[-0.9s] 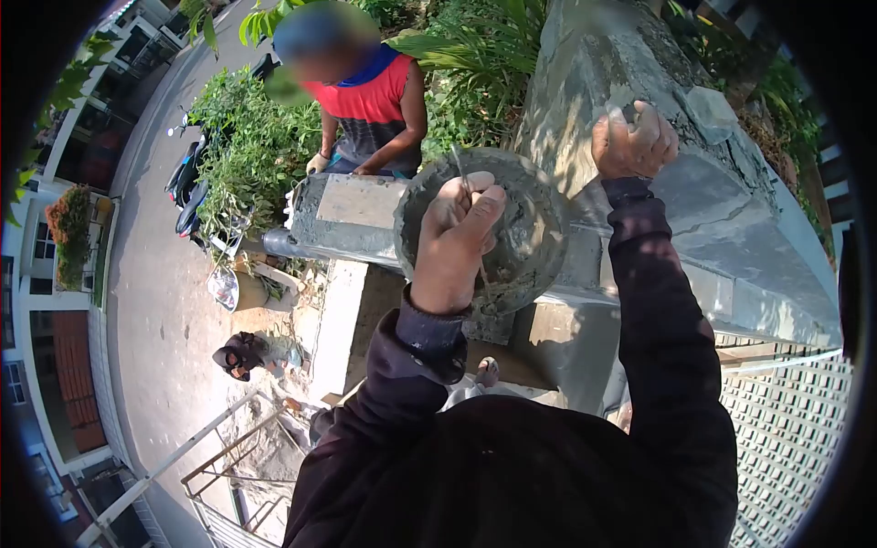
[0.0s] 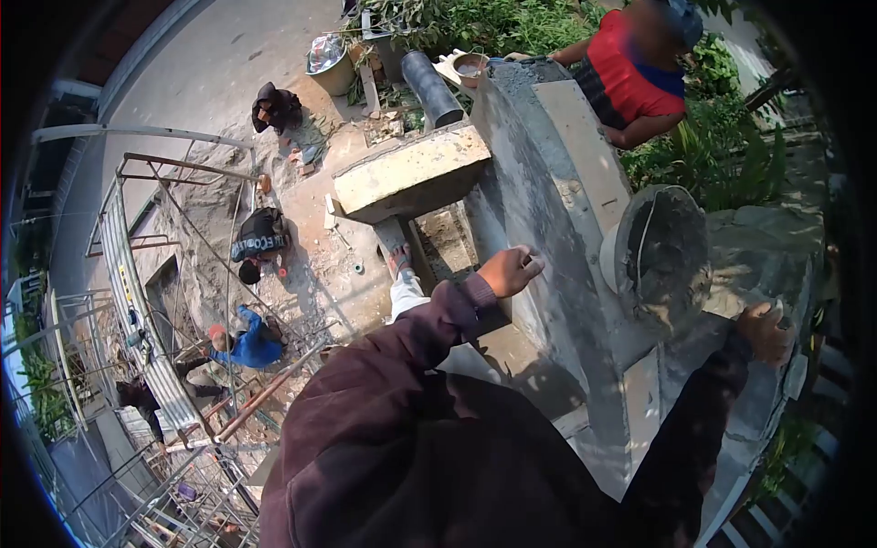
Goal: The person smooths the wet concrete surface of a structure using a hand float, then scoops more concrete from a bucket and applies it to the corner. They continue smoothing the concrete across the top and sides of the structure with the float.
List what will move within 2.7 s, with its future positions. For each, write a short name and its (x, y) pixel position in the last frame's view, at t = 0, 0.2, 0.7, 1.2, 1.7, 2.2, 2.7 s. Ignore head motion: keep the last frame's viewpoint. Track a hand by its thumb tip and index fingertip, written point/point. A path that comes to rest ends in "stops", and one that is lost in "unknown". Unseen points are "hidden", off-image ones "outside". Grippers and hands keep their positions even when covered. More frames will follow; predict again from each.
left hand: (538, 266)/(532, 257) (386, 305)/(378, 303) (354, 318)/(353, 320) (411, 193)/(413, 170) (444, 168)/(455, 155) (441, 175)/(457, 159) (442, 175)/(455, 163)
right hand: (774, 306)/(778, 305) (775, 304)/(778, 305) (778, 308)/(779, 311) (774, 314)/(781, 324) (765, 370)/(788, 377) (770, 392)/(790, 405) (769, 387)/(780, 392)

